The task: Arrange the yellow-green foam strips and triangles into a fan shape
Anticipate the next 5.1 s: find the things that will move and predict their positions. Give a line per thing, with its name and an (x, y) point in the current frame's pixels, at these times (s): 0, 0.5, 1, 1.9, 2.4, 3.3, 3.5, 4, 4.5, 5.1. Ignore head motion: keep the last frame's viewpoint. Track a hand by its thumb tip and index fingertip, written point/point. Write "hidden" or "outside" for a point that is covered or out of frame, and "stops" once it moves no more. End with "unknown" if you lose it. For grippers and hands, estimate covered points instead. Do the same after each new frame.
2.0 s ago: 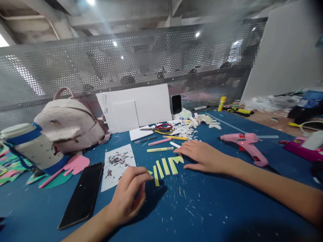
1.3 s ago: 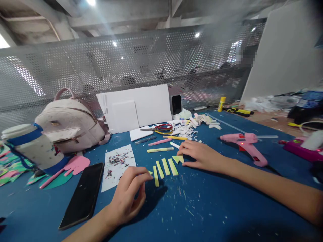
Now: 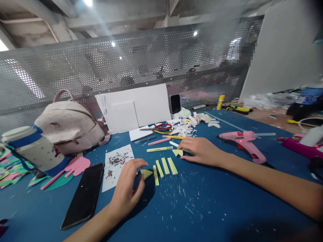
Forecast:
narrow yellow-green foam strip: (156, 175) (156, 175) (156, 175) (156, 175) (156, 175) (156, 175) (154, 175) (152, 172) (150, 170) (155, 174)
left hand: (140, 174)/(147, 166) (140, 174)/(148, 167) (140, 174)/(148, 167) (141, 174)/(150, 167) (142, 174)/(150, 168) (159, 187)/(153, 156) (158, 184)/(150, 155) (156, 180)/(145, 154) (153, 179)/(147, 155) (160, 185)/(154, 155)
right hand: (181, 156)/(179, 152) (174, 177)/(169, 160) (178, 171)/(173, 148) (167, 170)/(164, 152) (167, 177)/(164, 157) (160, 180)/(156, 161) (160, 181)/(156, 161) (160, 174)/(156, 152) (160, 179)/(155, 157) (160, 178)/(154, 161)

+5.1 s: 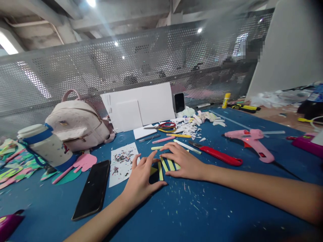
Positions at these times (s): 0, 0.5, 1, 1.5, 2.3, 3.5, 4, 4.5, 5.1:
yellow-green foam triangle with curved edge: (153, 171) (152, 171) (151, 175) (154, 177) (152, 179) (154, 187) (149, 182) (148, 183) (149, 179)
left hand: (166, 182)/(159, 153) (154, 177)/(152, 156) (156, 180)/(153, 156) (150, 186)/(153, 157) (149, 186)/(153, 157) (151, 195)/(159, 169) (153, 186)/(155, 162) (145, 195)/(153, 164) (147, 187)/(152, 162)

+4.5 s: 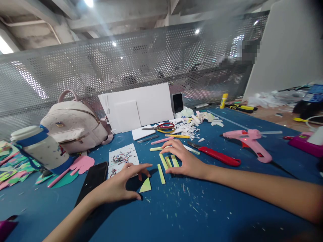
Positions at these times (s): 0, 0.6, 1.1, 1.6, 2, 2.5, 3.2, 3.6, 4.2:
yellow-green foam triangle with curved edge: (146, 186) (147, 182) (148, 171) (149, 172) (150, 174) (148, 177) (152, 181) (153, 182) (150, 179)
narrow yellow-green foam strip: (164, 161) (163, 164) (163, 166) (164, 168) (165, 171) stops
left hand: (143, 197)/(151, 165) (146, 189)/(151, 163) (146, 178)/(146, 156) (147, 178)/(148, 158) (149, 180)/(149, 159) (155, 186)/(148, 159) (154, 187)/(152, 164) (152, 192)/(153, 164) (151, 185)/(151, 163)
right hand: (164, 174)/(161, 156) (164, 177)/(160, 159) (164, 178)/(161, 161) (165, 180)/(161, 162) (165, 184)/(163, 163) stops

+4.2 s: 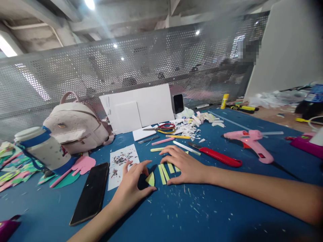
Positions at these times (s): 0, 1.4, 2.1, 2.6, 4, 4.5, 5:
yellow-green foam triangle with curved edge: (150, 179) (156, 176) (157, 176) (157, 176) (154, 176) stops
left hand: (152, 186)/(152, 164) (156, 181)/(156, 160) (153, 180)/(156, 159) (155, 180)/(157, 158) (153, 181)/(154, 159) (161, 186)/(158, 156) (160, 184)/(158, 157)
right hand: (166, 186)/(163, 166) (168, 186)/(161, 166) (167, 187)/(161, 166) (167, 187)/(161, 167) (172, 179)/(167, 158) (169, 185)/(162, 163) (170, 182)/(162, 162)

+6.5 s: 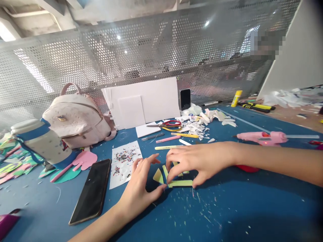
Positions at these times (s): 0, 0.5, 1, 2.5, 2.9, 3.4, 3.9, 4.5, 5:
narrow yellow-green foam strip: (181, 183) (182, 182) (187, 197) (172, 175) stops
medium yellow-green foam strip: (175, 164) (175, 164) (175, 164) (179, 171) (190, 207) (207, 211) (200, 200) (177, 172) (177, 172)
wide yellow-green foam strip: (188, 171) (188, 171) (188, 171) (188, 171) (188, 171) (188, 171) (188, 171) (188, 171) (183, 166)
left hand: (161, 182)/(159, 157) (156, 175)/(157, 157) (156, 173)/(157, 158) stops
right hand: (194, 188)/(172, 185) (190, 186)/(184, 180) (196, 202)/(178, 195) (185, 183)/(175, 166) (216, 201)/(195, 220) (208, 192)/(201, 210) (213, 219)/(193, 188) (183, 184)/(174, 165) (188, 177)/(181, 158)

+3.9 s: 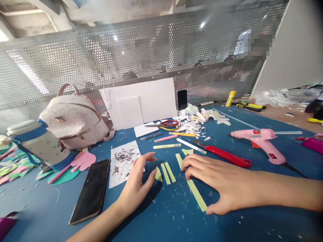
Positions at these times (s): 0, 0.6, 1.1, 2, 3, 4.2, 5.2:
medium yellow-green foam strip: (197, 195) (175, 169) stops
wide yellow-green foam strip: (180, 161) (180, 161) (181, 162) (191, 172) (180, 167) stops
small yellow-green foam triangle: (188, 152) hidden hidden hidden hidden (188, 152) (189, 159)
right hand: (209, 212)/(191, 184) (181, 180)/(172, 163) (185, 174)/(179, 156) (192, 169)/(184, 165) (177, 183)/(170, 162) (190, 155)/(188, 153) (189, 160)/(187, 157)

